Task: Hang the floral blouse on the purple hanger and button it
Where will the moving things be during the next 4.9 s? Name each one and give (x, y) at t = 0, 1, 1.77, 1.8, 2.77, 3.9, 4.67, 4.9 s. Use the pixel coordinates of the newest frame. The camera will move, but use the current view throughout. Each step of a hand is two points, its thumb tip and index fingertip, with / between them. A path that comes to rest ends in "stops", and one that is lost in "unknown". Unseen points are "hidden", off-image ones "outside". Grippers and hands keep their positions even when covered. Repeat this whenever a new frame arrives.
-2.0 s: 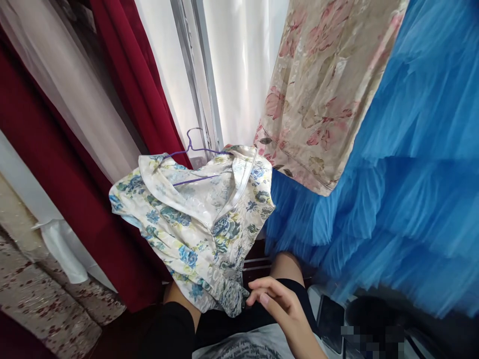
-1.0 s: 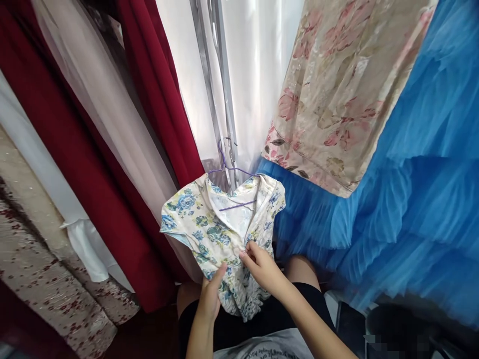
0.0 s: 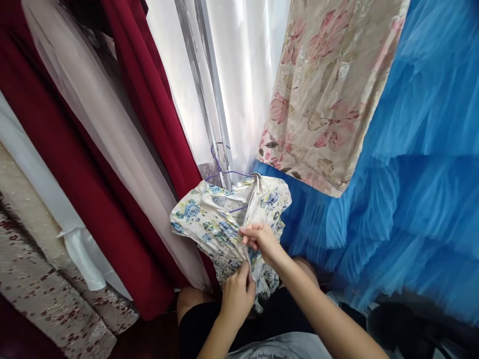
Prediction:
white and blue floral blouse: (232, 237) (229, 236) (259, 254) (259, 260) (265, 243) (229, 236) (203, 302) (176, 310)
purple wire hanger: (227, 187) (227, 187) (227, 187) (227, 187) (227, 187) (227, 187) (142, 259) (162, 276)
left hand: (250, 278)/(254, 267) (207, 185)/(209, 187) (231, 230)/(232, 234) (238, 228)/(239, 232) (246, 252)/(243, 255) (181, 196)/(178, 195) (147, 203)/(159, 224) (195, 206)/(202, 227)
right hand: (240, 229)/(244, 239) (231, 203)/(234, 208) (276, 248)/(279, 248) (275, 255)/(276, 248) unknown

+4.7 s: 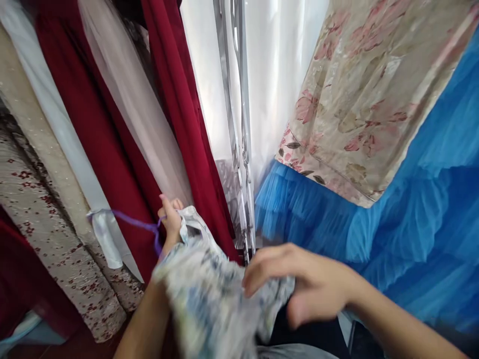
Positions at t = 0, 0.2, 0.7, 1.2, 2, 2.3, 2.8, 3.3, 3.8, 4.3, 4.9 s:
white and blue floral blouse: (213, 294) (190, 299) (215, 286) (245, 231) (248, 237) (245, 239) (253, 228) (252, 229) (258, 235) (257, 237) (289, 266)
purple wire hanger: (159, 244) (175, 262) (238, 238) (263, 169) (257, 182) stops
left hand: (167, 190)/(175, 212) (213, 199)/(218, 221) (280, 197)/(282, 199) (207, 232)/(231, 229) (245, 286)/(244, 277) (238, 283)/(232, 274) (268, 263)/(270, 273) (252, 269)/(257, 270) (255, 184)/(255, 186) (211, 223)/(212, 229) (289, 242)/(290, 244)
right hand: (284, 302)/(248, 286) (248, 265)/(238, 226) (264, 247)/(268, 212) (285, 194)/(294, 176) (261, 259)/(263, 266) (271, 253)/(274, 269) (272, 250)/(275, 265) (255, 183)/(254, 193) (260, 193)/(261, 201) (273, 234)/(273, 243) (298, 245)/(273, 254)

